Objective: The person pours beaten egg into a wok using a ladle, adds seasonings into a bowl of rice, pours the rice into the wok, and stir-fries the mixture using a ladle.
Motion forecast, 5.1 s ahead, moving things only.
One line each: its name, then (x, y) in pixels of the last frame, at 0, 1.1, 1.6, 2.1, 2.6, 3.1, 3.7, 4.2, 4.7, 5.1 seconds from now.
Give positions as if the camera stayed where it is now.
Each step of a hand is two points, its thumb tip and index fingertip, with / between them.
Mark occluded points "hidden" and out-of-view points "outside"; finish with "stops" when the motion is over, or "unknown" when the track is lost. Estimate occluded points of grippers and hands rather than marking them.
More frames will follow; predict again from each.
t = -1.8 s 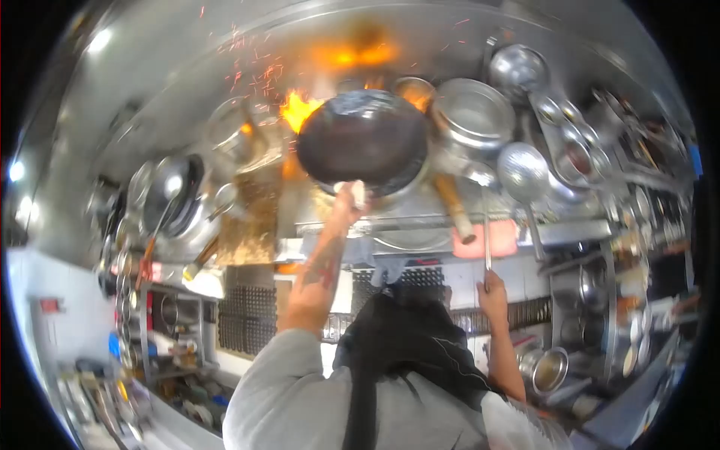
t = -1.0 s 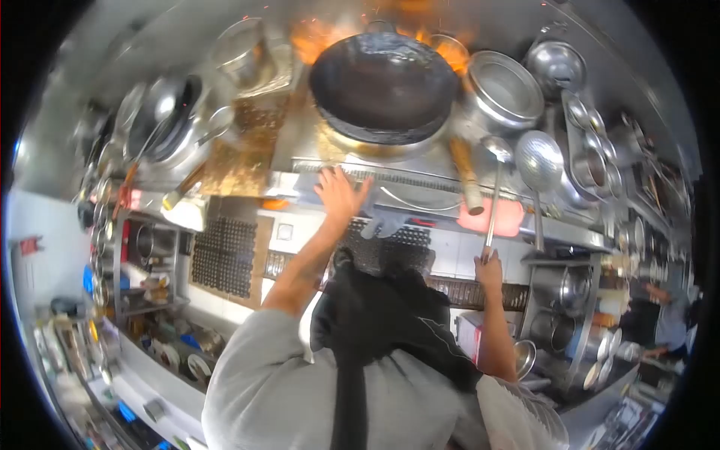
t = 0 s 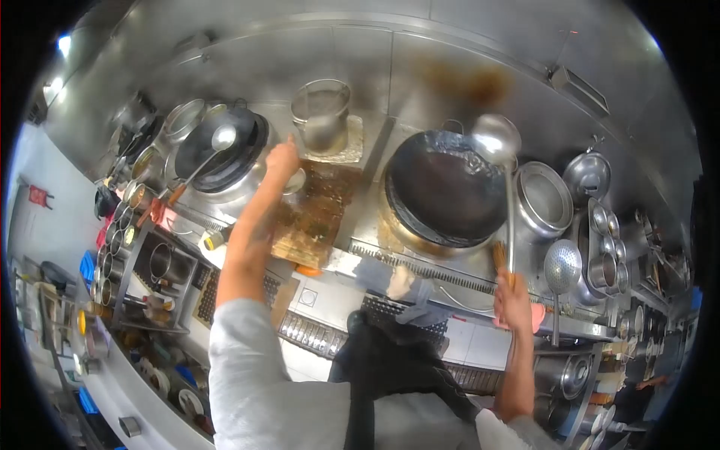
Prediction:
black wok: (447, 187) (447, 187) (447, 187) (447, 187) (449, 184) (411, 159) (342, 160) (387, 206) (446, 187) (451, 181)
steel ladle with wooden handle: (510, 197) (391, 98) (540, 166) (579, 283) (563, 319) (516, 301) (530, 279) (537, 280) (565, 306) (542, 312)
white cloth: (401, 281) (401, 281) (401, 281) (404, 284) (445, 235) (384, 228) (317, 253) (360, 289) (444, 249) (369, 380)
left hand: (299, 157)/(290, 141) (284, 151)/(281, 152) (403, 267)/(392, 261) (414, 273)/(415, 271) (455, 220)/(458, 225) (393, 215)/(399, 221) (321, 236)/(332, 240) (372, 277)/(381, 281) (451, 243)/(453, 246) (387, 371)/(387, 371)
right hand: (501, 279)/(500, 278) (413, 115)/(405, 120) (556, 211)/(546, 210) (592, 329)/(584, 327) (565, 366)/(559, 364) (526, 344)/(519, 339) (539, 315)/(540, 319) (536, 334)/(535, 334) (546, 363)/(544, 361) (527, 363)/(530, 359)

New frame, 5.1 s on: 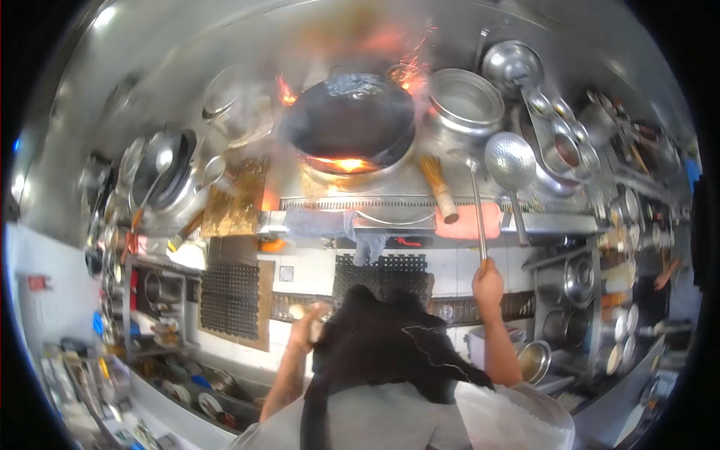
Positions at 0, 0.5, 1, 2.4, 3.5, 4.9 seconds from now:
steel ladle with wooden handle: (477, 205) (461, 199) (219, 83) (92, 219) (226, 156) (79, 341)
white cloth: (307, 318) (258, 333) (198, 349) (129, 333) (143, 303) (118, 366)
left hand: (315, 304)/(320, 305) (249, 334)/(257, 323) (193, 352)/(197, 343) (124, 331)/(126, 324) (137, 306)/(143, 297) (114, 367)/(113, 360)
right hand: (480, 267)/(484, 261) (466, 246)/(474, 249) (236, 117)/(238, 121) (97, 218)/(99, 221) (230, 182)/(229, 189) (82, 336)/(83, 334)

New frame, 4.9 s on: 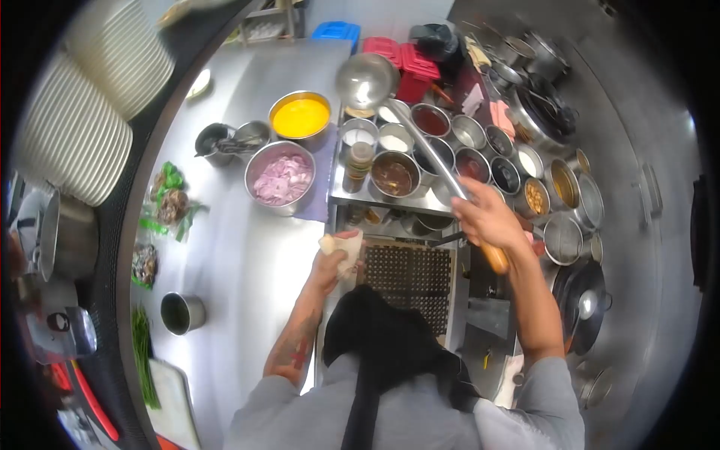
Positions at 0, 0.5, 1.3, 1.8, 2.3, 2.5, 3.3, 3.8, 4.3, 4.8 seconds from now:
steel ladle with wooden handle: (422, 144) (349, 134) (359, 125) (356, 130) (370, 69) (358, 85) (353, 93) (352, 113) (348, 118) (621, 309)
white cloth: (343, 250) (313, 257) (312, 268) (291, 255) (293, 257) (293, 257) (295, 257) (296, 255) (299, 256) (315, 267)
left hand: (345, 257)/(354, 232) (314, 261)/(322, 240) (314, 272)/(321, 251) (302, 266)/(302, 248) (304, 265)/(299, 246) (306, 266)/(300, 247) (307, 265)/(301, 247) (307, 265)/(302, 246) (308, 267)/(305, 246) (320, 274)/(317, 255)
right hand: (457, 205)/(450, 186) (387, 150)/(374, 129) (392, 141)/(386, 140) (393, 131)/(395, 134) (431, 68)/(433, 79) (412, 91)/(412, 99) (400, 95)/(398, 102) (390, 116)/(390, 121) (382, 126)/(377, 133) (625, 335)/(611, 322)

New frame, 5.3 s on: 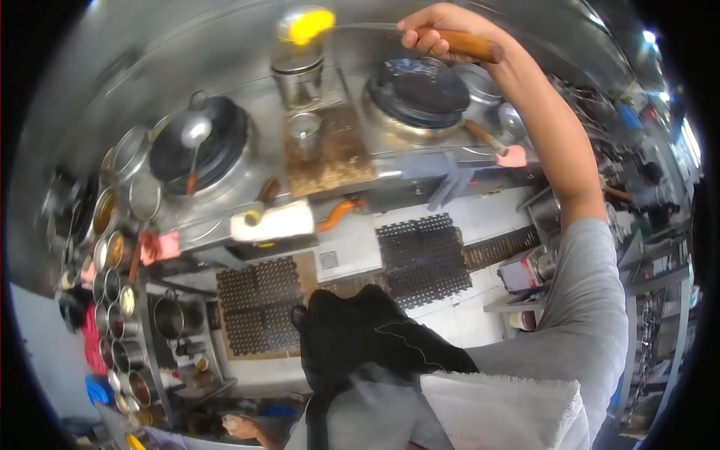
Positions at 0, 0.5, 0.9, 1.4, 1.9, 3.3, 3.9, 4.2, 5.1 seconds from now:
steel ladle with wooden handle: (377, 27) (455, 95) (466, 92) (463, 97) (470, 106) (477, 102) (484, 111) stops
white cloth: (232, 424) (326, 325) (374, 224) (432, 222) (436, 182) (487, 156) (515, 144) (507, 147) (501, 156)
left hand: (229, 413)/(221, 414) (330, 314)/(323, 316) (380, 220)/(376, 219) (436, 221)/(432, 220) (443, 187)/(428, 178) (492, 155)/(482, 151) (516, 134)/(510, 137) (506, 133)/(499, 136) (479, 151)/(479, 159)
right hand: (399, 26)/(405, 36) (464, 100)/(464, 103) (485, 103)/(482, 94) (493, 110)/(486, 104) (498, 117)/(490, 110) (506, 124)/(501, 111) (522, 139)/(514, 137) (516, 151)/(507, 153) (518, 146)/(511, 148)

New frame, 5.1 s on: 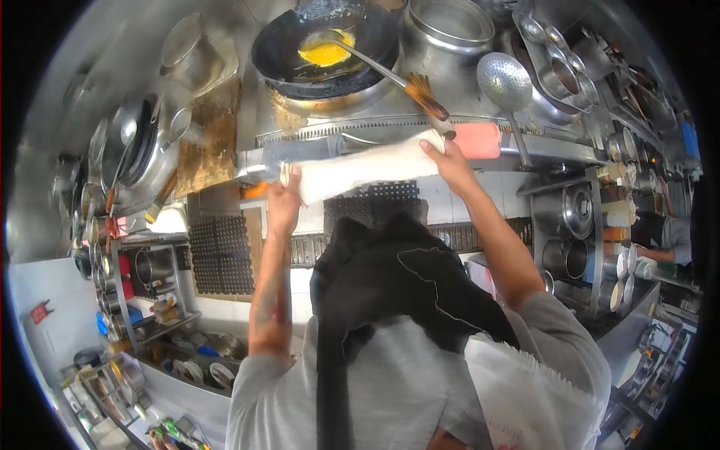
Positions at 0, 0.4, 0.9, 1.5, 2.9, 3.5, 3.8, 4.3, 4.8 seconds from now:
steel ladle with wooden handle: (380, 69) (380, 69) (380, 69) (380, 69) (380, 69) (380, 69) (380, 69) (352, 56) (356, 47)
white cloth: (366, 168) (365, 174) (324, 126) (361, 82) (342, 137) (325, 150) (309, 148) (317, 80) (302, 78)
left hand: (298, 168)/(307, 178) (298, 164)/(310, 176) (326, 89)/(316, 112) (334, 60)/(328, 68) (275, 154)/(282, 150) (318, 149)/(321, 141) (306, 139)/(329, 136) (313, 65)/(330, 71) (308, 71)/(316, 73)
right hand: (422, 144)/(419, 142) (416, 150)/(421, 147) (330, 125)/(333, 110) (358, 55)/(365, 47) (396, 93)/(396, 83) (373, 138)/(366, 133) (313, 161)/(314, 152) (376, 82)/(375, 65) (360, 70)/(361, 56)

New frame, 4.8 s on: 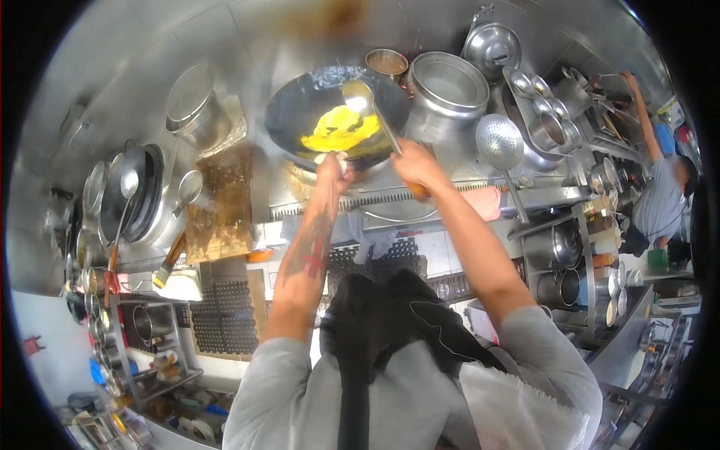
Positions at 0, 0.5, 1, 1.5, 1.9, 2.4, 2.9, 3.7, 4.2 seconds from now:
steel ladle with wooden handle: (386, 132) (366, 122) (418, 144) (386, 147) (406, 145) (362, 145) (397, 131) (394, 129) hidden
white cloth: (334, 161) (333, 221) (339, 162) (348, 177) (336, 160) (311, 215) (309, 214) (313, 224) (313, 224)
left hand: (334, 150)/(342, 152) (327, 200)/(340, 201) (343, 147)/(350, 149) (353, 168)/(359, 169) (338, 153)/(342, 152) (322, 215)/(309, 219) (326, 213)/(311, 218) (422, 275)/(413, 272) (342, 407)/(343, 408)
right hand: (394, 160)/(392, 142) (382, 155)/(376, 137) (454, 187)/(447, 162) (416, 177)/(411, 162) (429, 192)/(434, 167) (397, 165)/(396, 173) (413, 162)/(411, 166) (430, 159)/(425, 149) (349, 225)/(346, 211)

